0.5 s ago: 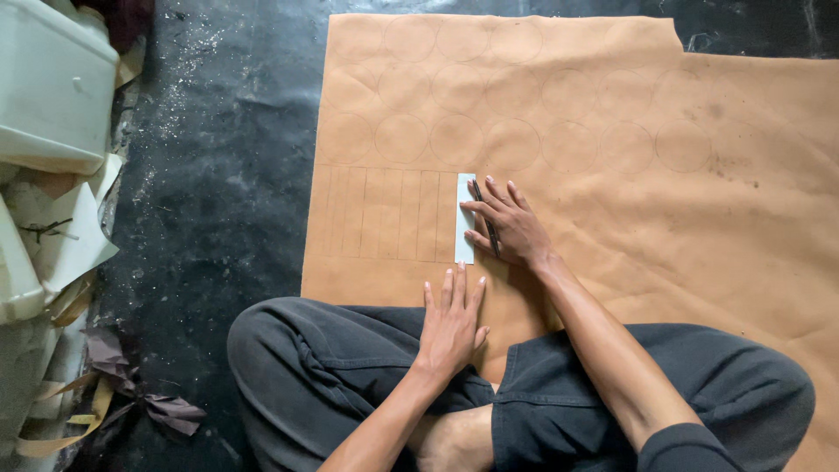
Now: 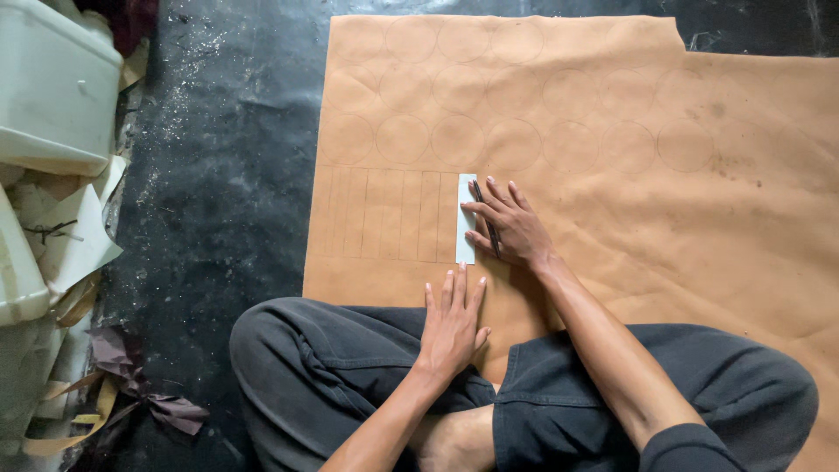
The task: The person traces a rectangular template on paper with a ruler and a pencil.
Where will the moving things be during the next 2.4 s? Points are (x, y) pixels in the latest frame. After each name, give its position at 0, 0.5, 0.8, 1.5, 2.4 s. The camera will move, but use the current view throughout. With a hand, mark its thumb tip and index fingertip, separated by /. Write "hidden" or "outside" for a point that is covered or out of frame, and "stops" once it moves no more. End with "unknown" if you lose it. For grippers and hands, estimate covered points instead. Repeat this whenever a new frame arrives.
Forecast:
dark pencil: (486, 216) (487, 217) (485, 216) (486, 215) (500, 153)
left hand: (487, 332)/(483, 280) (469, 262)/(464, 223) (456, 260)/(468, 199) (459, 258)/(470, 198) (469, 263)/(468, 204)
right hand: (468, 234)/(464, 207) (468, 234)/(466, 208) (467, 234)/(470, 209) (467, 235)/(470, 208) (480, 156)/(476, 157)

